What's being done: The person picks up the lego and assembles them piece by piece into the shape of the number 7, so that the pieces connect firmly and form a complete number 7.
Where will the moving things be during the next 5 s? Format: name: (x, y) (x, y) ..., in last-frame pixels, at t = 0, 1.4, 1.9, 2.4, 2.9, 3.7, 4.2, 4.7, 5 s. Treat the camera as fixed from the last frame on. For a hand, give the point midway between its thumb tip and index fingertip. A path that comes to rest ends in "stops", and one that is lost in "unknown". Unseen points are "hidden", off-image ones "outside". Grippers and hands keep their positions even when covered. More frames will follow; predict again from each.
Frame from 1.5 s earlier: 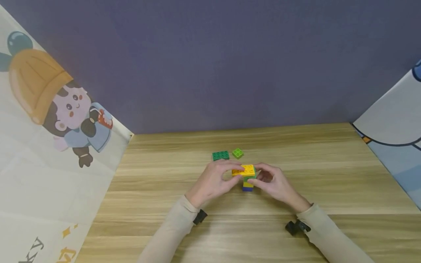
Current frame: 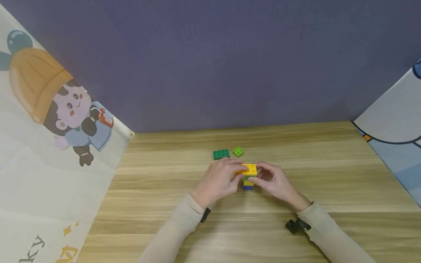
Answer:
left hand: (247, 174) (247, 173) (247, 174) (241, 170) (231, 169) (226, 170) (221, 166) stops

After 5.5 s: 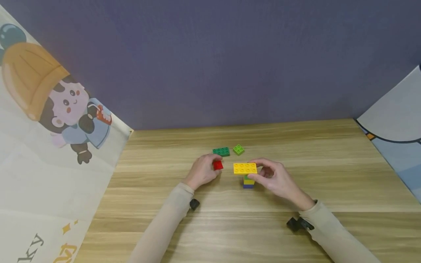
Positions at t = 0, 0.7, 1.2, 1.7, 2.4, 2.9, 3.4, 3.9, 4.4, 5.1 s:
small red lego brick: (218, 165) (218, 165) (218, 164) (220, 164) (218, 163) (218, 164) (220, 165) (220, 169) (221, 169) (226, 166)
left hand: (224, 165) (223, 165) (223, 164) (224, 165) (223, 164) (223, 165) (225, 166) (226, 169) (229, 170) (233, 169)

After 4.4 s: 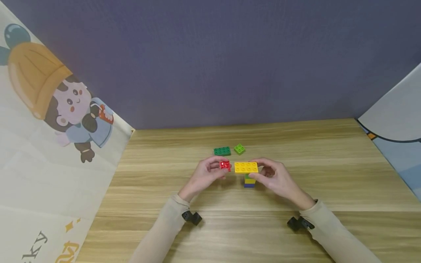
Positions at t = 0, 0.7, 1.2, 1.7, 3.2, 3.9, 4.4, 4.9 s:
left hand: (231, 167) (235, 166) (236, 165) (236, 165) (240, 166) stops

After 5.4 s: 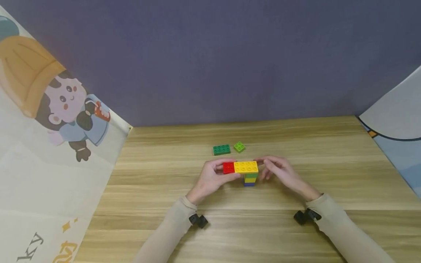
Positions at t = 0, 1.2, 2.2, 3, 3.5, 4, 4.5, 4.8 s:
right hand: (262, 162) (248, 152) (230, 151) stops

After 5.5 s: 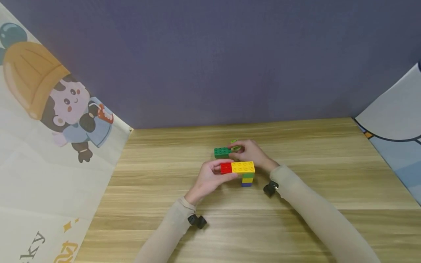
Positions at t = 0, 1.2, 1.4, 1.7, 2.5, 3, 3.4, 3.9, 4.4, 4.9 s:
long dark green lego brick: (222, 153) (225, 145) (226, 144) (228, 144) (229, 150) (229, 157) (231, 160) (231, 164) stops
right hand: (230, 153) (233, 146) (234, 146) (236, 145) (239, 151) (241, 159) (242, 162) (242, 166) stops

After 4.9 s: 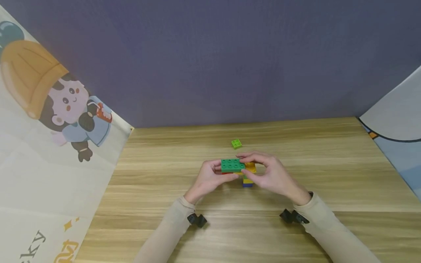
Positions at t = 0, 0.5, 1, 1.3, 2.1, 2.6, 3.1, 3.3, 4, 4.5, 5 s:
left hand: (240, 172) (240, 172) (238, 171) (232, 164) (235, 165) (234, 163) (237, 170) (237, 171) (237, 169) (242, 168) (242, 169)
right hand: (243, 170) (240, 170) (240, 170) (240, 170) (240, 172) (240, 171) (241, 170) (246, 168) (252, 169) stops

